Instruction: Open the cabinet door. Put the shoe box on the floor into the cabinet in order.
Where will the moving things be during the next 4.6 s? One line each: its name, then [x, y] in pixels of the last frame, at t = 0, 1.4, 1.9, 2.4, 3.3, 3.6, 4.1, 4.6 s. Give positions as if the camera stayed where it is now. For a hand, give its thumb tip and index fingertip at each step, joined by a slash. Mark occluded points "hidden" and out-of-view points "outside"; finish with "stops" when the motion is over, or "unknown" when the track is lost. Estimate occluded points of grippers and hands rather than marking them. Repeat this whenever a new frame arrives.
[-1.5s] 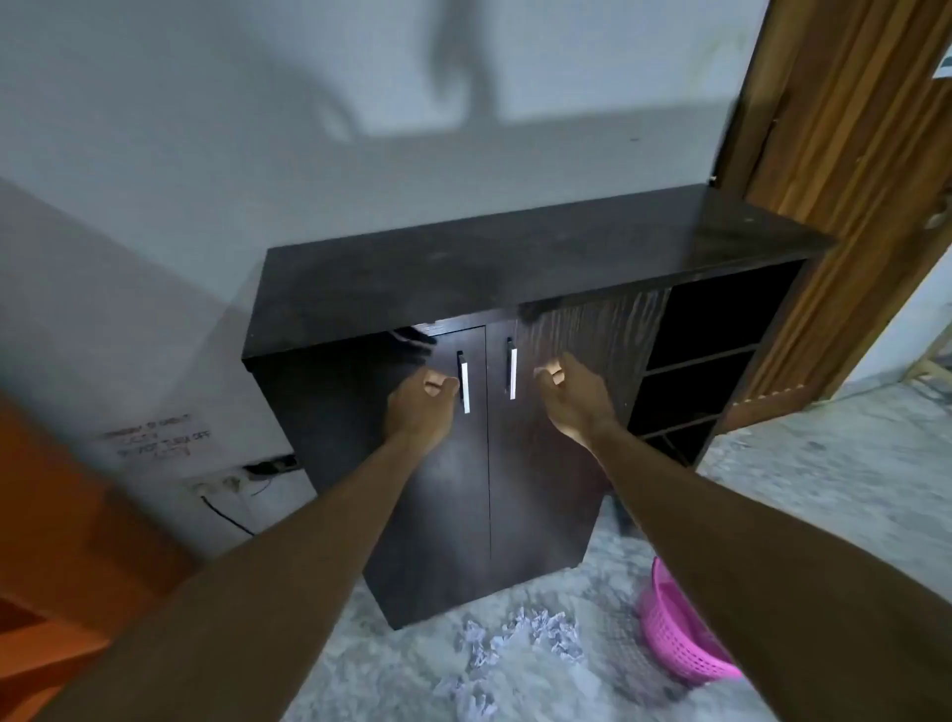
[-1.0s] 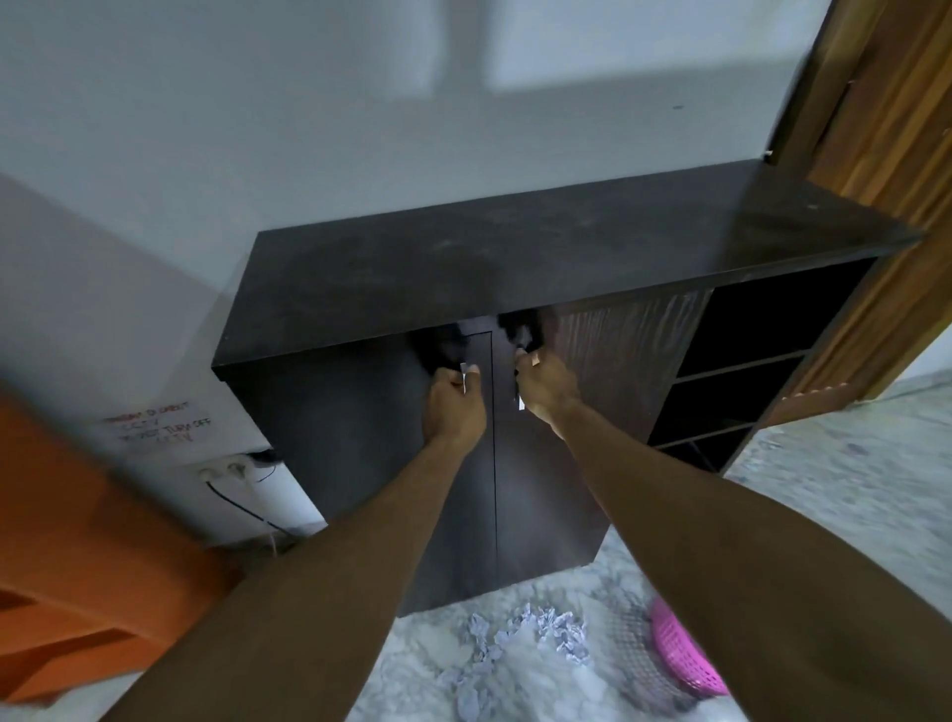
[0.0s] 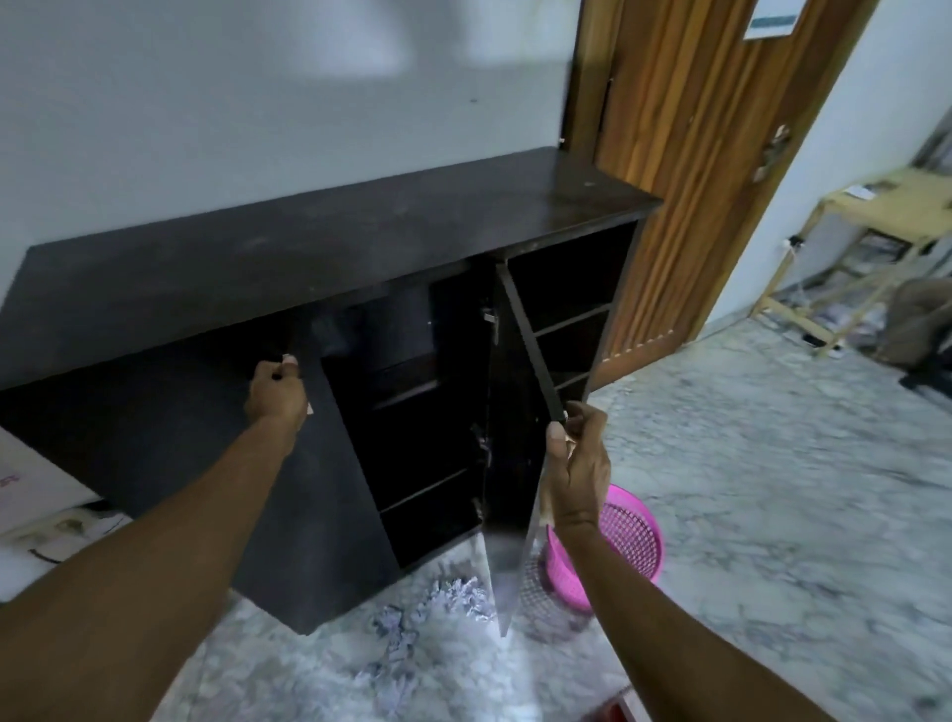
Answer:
dark left cabinet door: [245, 476] [207, 651] outside stops
dark right cabinet door: [518, 439] [561, 427] [559, 449] stops
left hand: [288, 355]/[296, 375] [148, 602]/[178, 624] outside [303, 683]/[312, 656] outside outside outside [509, 689]/[517, 673]
right hand: [556, 418]/[567, 409] [616, 413]/[661, 413] [525, 543]/[556, 508] [538, 614]/[559, 581] outside outside outside outside

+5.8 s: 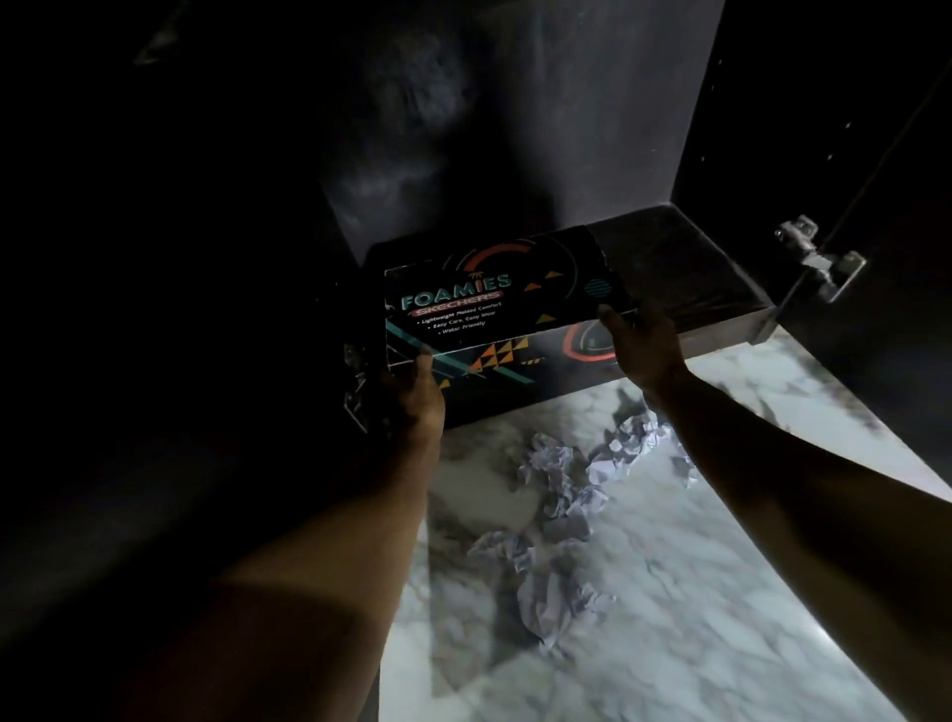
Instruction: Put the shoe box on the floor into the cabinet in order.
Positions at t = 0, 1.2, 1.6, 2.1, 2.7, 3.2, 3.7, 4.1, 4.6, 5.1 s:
black Foamies shoe box: [498, 320] [501, 345] stops
tan shoe box with diamond logo: hidden hidden hidden hidden outside [686, 199] [452, 231] [488, 244] stops
left hand: [419, 348]/[379, 361] outside outside outside [931, 458]/[847, 431] [508, 265]/[475, 274] [386, 280]/[336, 297] [400, 310]/[371, 345] [849, 435]/[862, 418] outside
right hand: [598, 313]/[606, 310] outside unknown

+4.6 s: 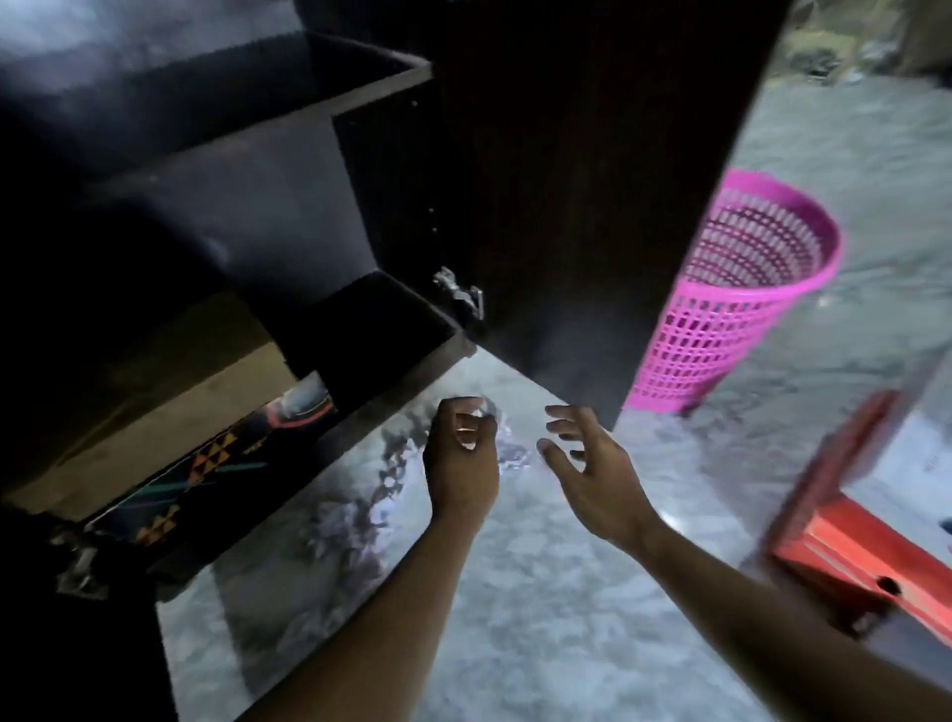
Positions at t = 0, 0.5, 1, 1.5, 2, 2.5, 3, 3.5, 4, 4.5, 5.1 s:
dark gray Onitsuka Tiger shoe box: outside outside outside [839, 621] [394, 324] [107, 308] [91, 326] [121, 341] stops
white Skechers Arch Fit shoe box: [900, 499] [900, 499] [900, 499] [900, 499] [900, 499] [900, 499] [900, 499] [900, 499] [900, 499] outside [933, 500]
left hand: [484, 422]/[483, 409] [842, 640]/[829, 617] outside/[862, 700] [656, 518]/[629, 495] [237, 359]/[198, 353] outside [19, 381]/outside [368, 369]/[348, 357] [801, 490]/[797, 473] outside [828, 505]/[810, 518]
right hand: [541, 443]/[546, 414] outside outside outside [534, 339]/[560, 300] [253, 255]/[290, 247] [215, 267]/[261, 260] [423, 360]/[424, 345] [908, 490]/[900, 469] outside outside

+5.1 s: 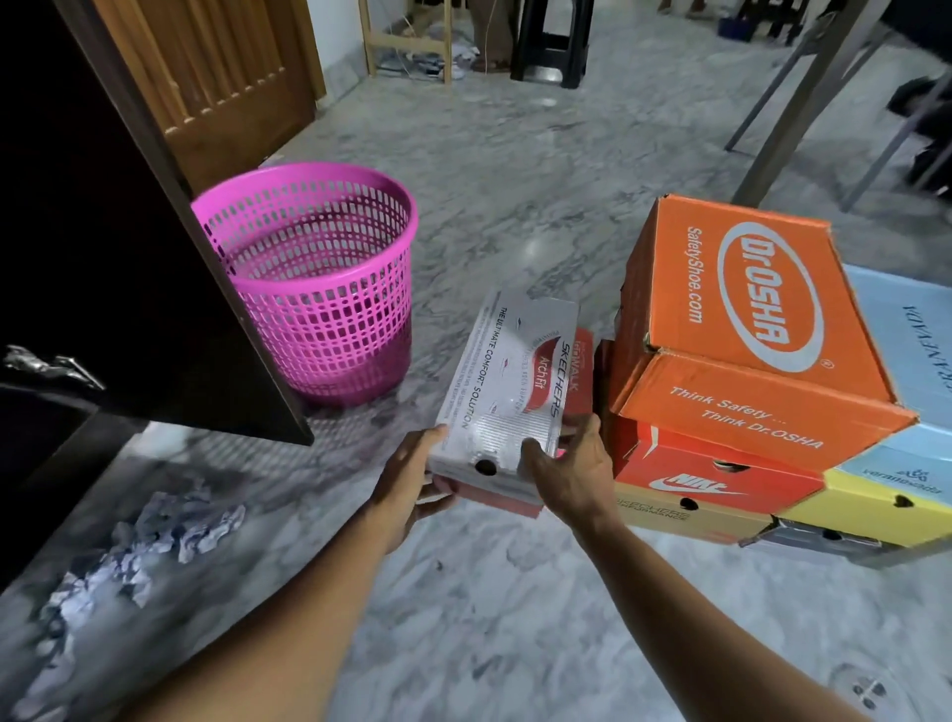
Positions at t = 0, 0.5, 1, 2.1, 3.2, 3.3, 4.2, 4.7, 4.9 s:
white Skechers Arch Fit shoe box: [509, 390] [400, 498] [226, 628] outside outside stops
red GoWalk 4 shoe box: [577, 380] [577, 380] [577, 380] [577, 380] [577, 380] [577, 380] [481, 449] [368, 553] [234, 615]
left hand: [446, 431]/[452, 444] [311, 565]/[345, 548] [137, 620]/[186, 616] outside [285, 511]/[276, 487] [347, 506]/[340, 484] [427, 465]/[418, 468] [287, 589]/[284, 537] [179, 641]/[183, 595]
right hand: [531, 440]/[562, 423] [465, 439]/[483, 423] [208, 530]/[240, 485] outside [303, 474]/[296, 472] [376, 468]/[370, 458] [515, 471]/[538, 479] [402, 506]/[410, 475] [274, 536]/[285, 484]

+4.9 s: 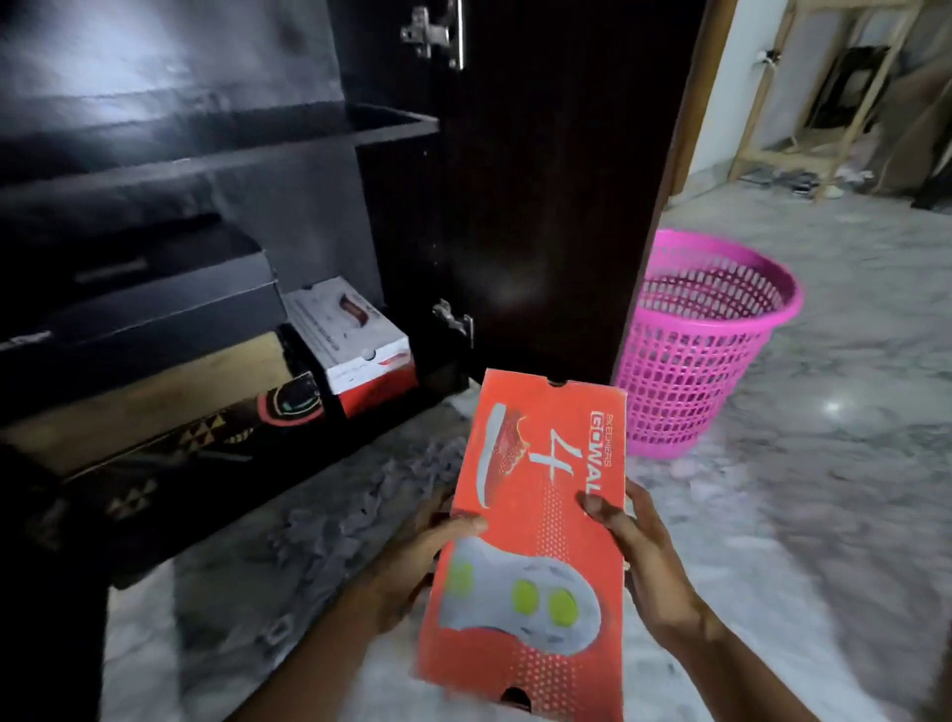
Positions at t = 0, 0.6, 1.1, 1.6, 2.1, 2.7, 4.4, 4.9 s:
red GoWalk 4 shoe box: [531, 543] [352, 319] [325, 289] [318, 277] stops
orange Dr. OSHA shoe box: outside outside outside outside outside outside [641, 345] [340, 137]
left hand: [489, 534]/[494, 505] [307, 315]/[327, 332] [326, 342]/[309, 343] [330, 360]/[316, 358] [537, 376]/[539, 366] outside outside/[498, 51] outside
right hand: [580, 502]/[593, 468] [421, 322]/[408, 340] [387, 265]/[403, 295] [388, 278]/[399, 312] [576, 351]/[568, 354] outside [869, 77]/outside [453, 17]/[478, 95]

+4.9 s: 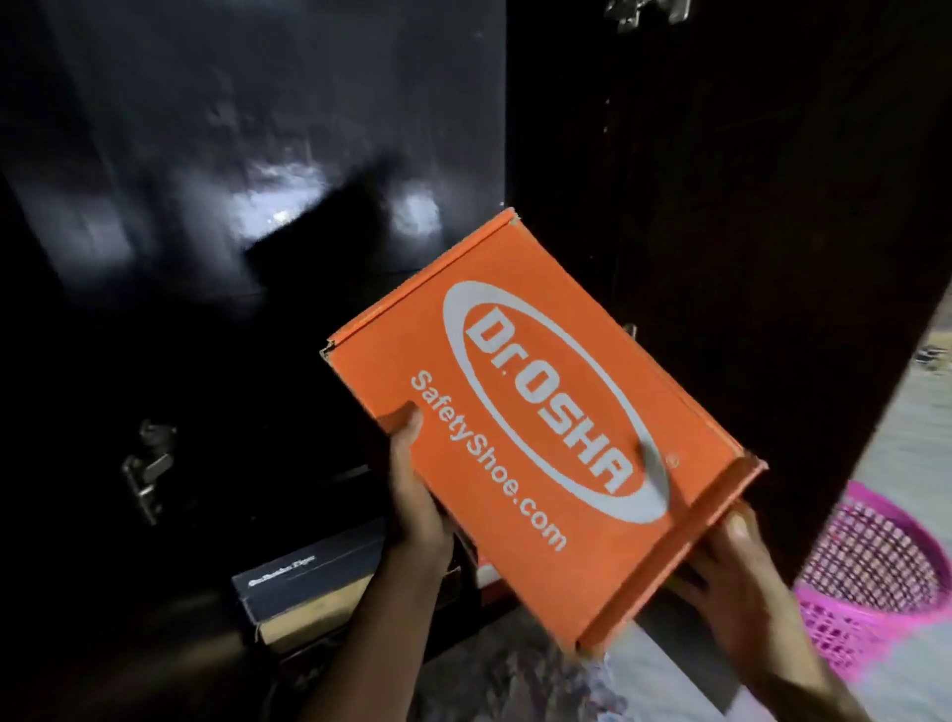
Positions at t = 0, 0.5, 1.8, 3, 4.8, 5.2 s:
orange Dr. OSHA shoe box: [538, 424] [367, 404] [260, 403] stops
red Nike shoe box: hidden hidden hidden outside [499, 347] [336, 312]
left hand: [420, 409]/[436, 395] [325, 426]/[313, 465] [476, 478]/[492, 485] outside [328, 364]/[280, 336] [243, 333]/[131, 328]
right hand: [731, 558]/[693, 496] [484, 416]/[494, 403] [547, 408]/[538, 412] outside [677, 358]/[628, 355] [443, 267]/[459, 298]

